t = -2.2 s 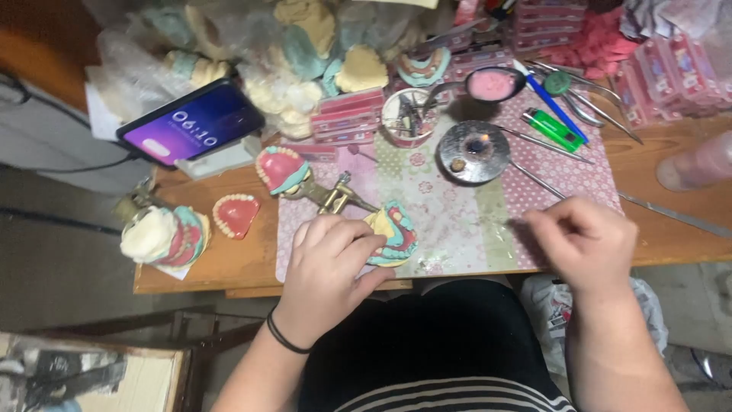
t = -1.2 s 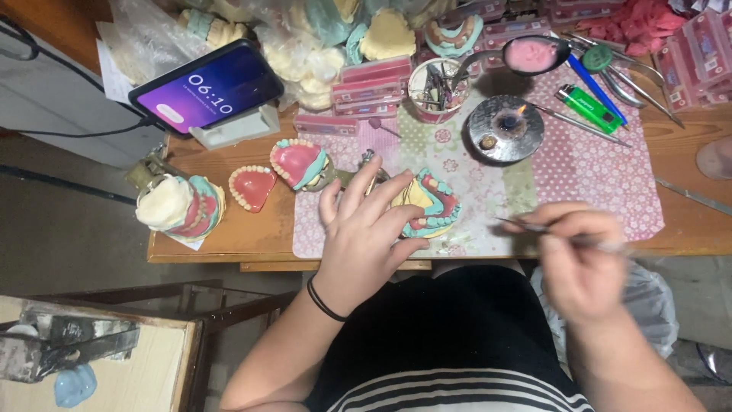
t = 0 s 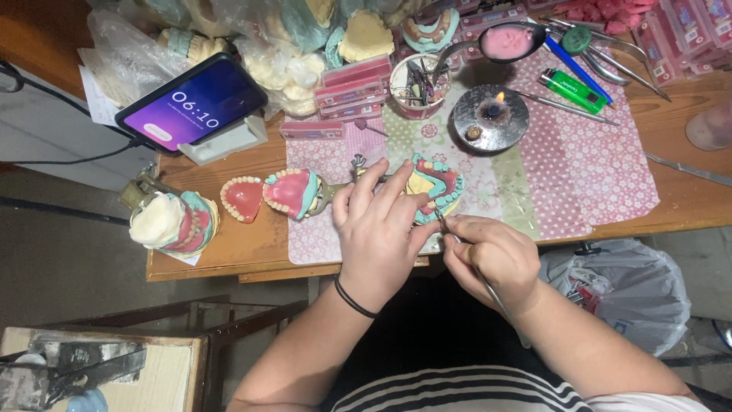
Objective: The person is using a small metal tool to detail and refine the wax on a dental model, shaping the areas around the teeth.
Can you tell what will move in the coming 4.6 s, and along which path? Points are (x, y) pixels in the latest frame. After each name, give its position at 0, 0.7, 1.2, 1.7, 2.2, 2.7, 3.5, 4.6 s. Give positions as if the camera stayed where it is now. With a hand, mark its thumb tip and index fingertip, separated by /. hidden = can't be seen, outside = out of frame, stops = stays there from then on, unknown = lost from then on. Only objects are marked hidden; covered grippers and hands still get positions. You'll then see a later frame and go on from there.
long metal wax carving tool: (483, 282) (601, 247) outside (708, 279) (610, 228) (554, 193) (542, 197) (532, 262)
yellow and teal dental model on a hinged brass articulator: (428, 187) (429, 194) (434, 200) (439, 203) (432, 207) (432, 202) (424, 199) (441, 184)
left hand: (443, 215)/(424, 202) (441, 227)/(422, 212) (433, 221)/(426, 222) (437, 220)/(430, 225) (429, 228)/(416, 236) (420, 216)/(416, 212) (407, 247)/(408, 164) (411, 180)/(417, 162)
right hand: (444, 241)/(461, 254) (562, 228)/(586, 237) (719, 289)/outside unknown

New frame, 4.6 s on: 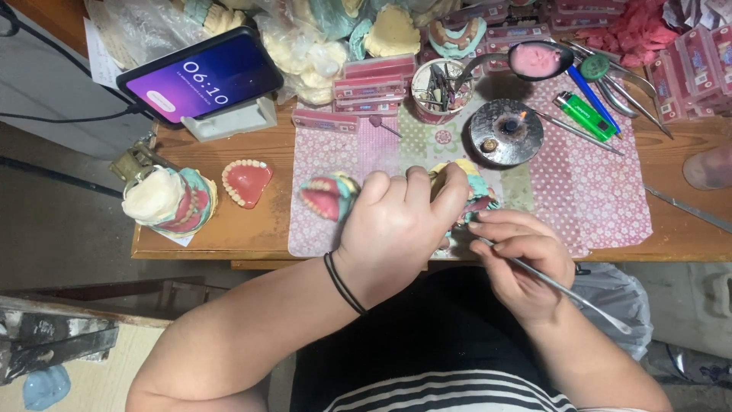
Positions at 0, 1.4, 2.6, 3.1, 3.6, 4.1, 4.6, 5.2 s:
long metal wax carving tool: (549, 282) (524, 263) (574, 258) (582, 250) (583, 247) (620, 246) (571, 240) (646, 228)
yellow and teal dental model on a hinged brass articulator: (469, 195) (455, 193) (491, 192) (496, 191) (496, 189) (492, 196) (491, 193) (454, 196)
left hand: (438, 186)/(447, 169) (428, 191)/(434, 177) (466, 193)/(487, 166) (472, 194)/(491, 169) (472, 195)/(493, 168) (460, 187)/(486, 164) (462, 186)/(484, 163) (446, 255)/(439, 167)
right hand: (477, 246)/(503, 252) (461, 233)/(478, 243) (496, 232)/(512, 241) (502, 228)/(514, 237) (506, 222)/(522, 233) (530, 215)/(551, 225) (496, 218)/(510, 227) (569, 209)/(597, 208)

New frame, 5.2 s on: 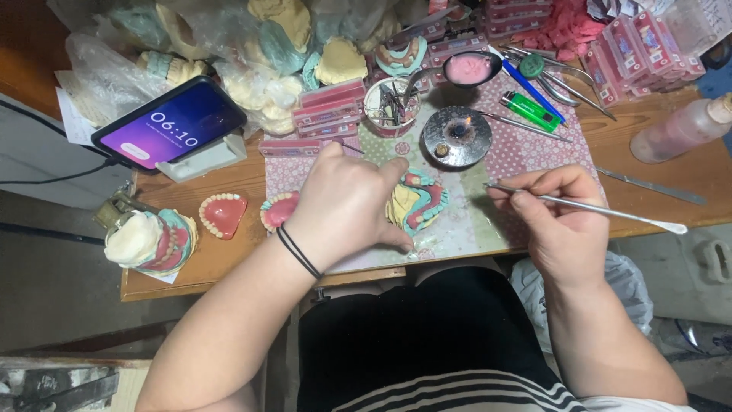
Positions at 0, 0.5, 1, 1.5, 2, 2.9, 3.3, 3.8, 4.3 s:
long metal wax carving tool: (583, 206) (491, 244) (474, 238) (483, 206) (486, 191) (469, 224) (451, 246) stops
left hand: (414, 256)/(396, 175) (411, 252)/(397, 175) (410, 244)/(397, 171) (409, 244)/(398, 171) (413, 243)/(391, 189) (414, 243)/(392, 188) (408, 240)/(396, 181) (410, 243)/(399, 173) (410, 207)/(400, 169)
right hand: (516, 197)/(540, 194) (428, 220)/(445, 225) (421, 205)/(435, 216) (427, 190)/(444, 192) (429, 177)/(448, 189) (422, 192)/(440, 204) (413, 201)/(428, 222) stops

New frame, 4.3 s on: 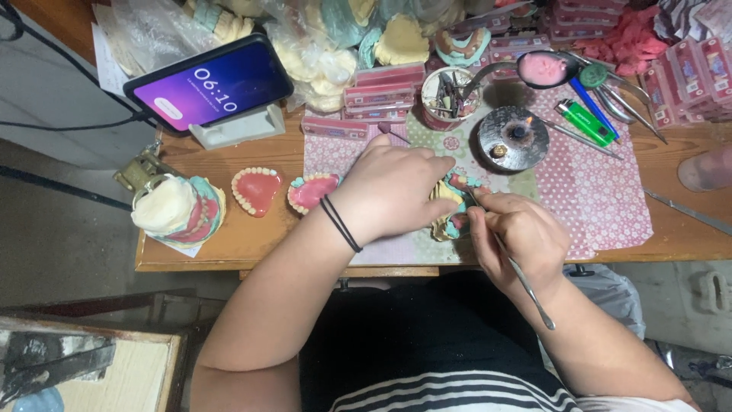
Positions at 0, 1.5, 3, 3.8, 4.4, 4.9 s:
long metal wax carving tool: (509, 260) (504, 281) (546, 238) (621, 225) (608, 232) (588, 240)
yellow and teal dental model on a hinged brass articulator: (451, 205) (454, 207) (455, 210) (470, 208) (457, 230) (459, 228)
left hand: (459, 209)/(447, 168) (456, 181)/(438, 180) (453, 190)/(440, 181) (491, 260)/(455, 158) (464, 256)/(458, 198) (472, 252)/(456, 204)
right hand: (467, 205)/(484, 228) (466, 213)/(477, 229) (482, 205)/(497, 213) (569, 198)/(588, 210) (555, 192)/(572, 193) (517, 251)/(538, 244)

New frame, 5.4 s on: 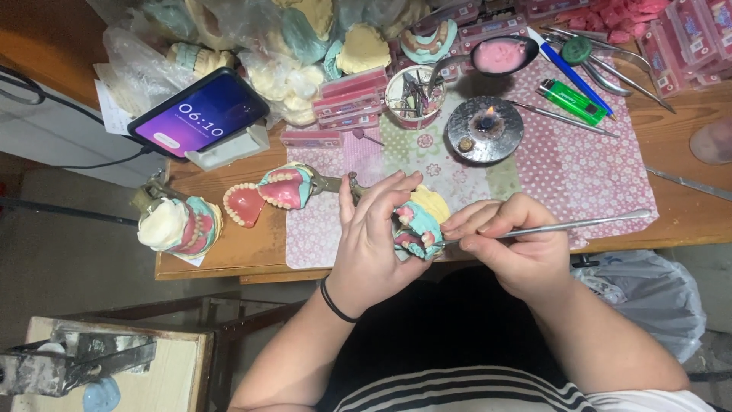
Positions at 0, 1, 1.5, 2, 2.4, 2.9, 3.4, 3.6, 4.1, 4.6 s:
long metal wax carving tool: (543, 229) (542, 219) (544, 210) (545, 218) (551, 225) (567, 203) (492, 330) (431, 293) (593, 283) hidden
yellow and teal dental model on a hinged brass articulator: (420, 223) (416, 225) (418, 225) (418, 223) (419, 221) (415, 223) (391, 231) (387, 234) (406, 226) (419, 225)
left hand: (438, 246)/(410, 200) (427, 249)/(408, 198) (425, 249)/(408, 202) (426, 250)/(409, 202) (431, 247)/(410, 197) (434, 249)/(408, 199) (428, 267)/(381, 202) (424, 275)/(371, 206) (432, 266)/(400, 200) (446, 258)/(410, 203)
right hand: (460, 244)/(484, 240) (456, 237)/(478, 233) (459, 233)/(481, 229) (463, 234)/(486, 228) (470, 227)/(491, 228) (497, 196)/(524, 204) (438, 292)/(431, 252) (397, 305)/(403, 231) (554, 260)/(635, 203) outside

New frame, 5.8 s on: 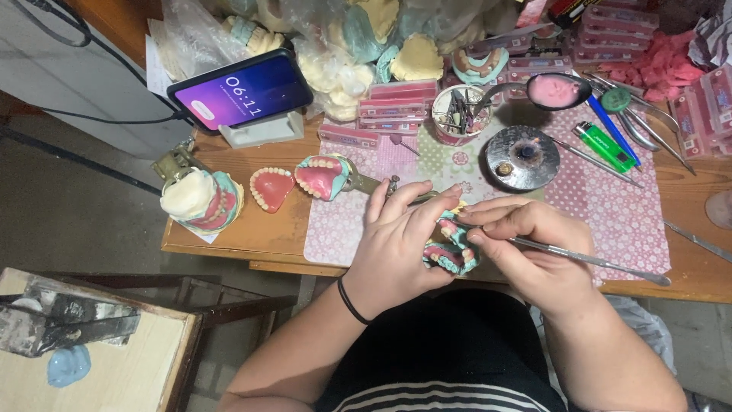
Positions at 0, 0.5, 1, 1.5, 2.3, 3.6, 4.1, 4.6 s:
long metal wax carving tool: (560, 251) (562, 252) (571, 256) (573, 245) (576, 198) (542, 157) (543, 156) (557, 163)
right hand: (464, 235)/(483, 237) (466, 229)/(489, 238) (472, 233)/(496, 244) (473, 234)/(494, 234) (484, 218)/(502, 215) (477, 211)/(490, 200) (477, 209)/(497, 197) (485, 208)/(504, 199)

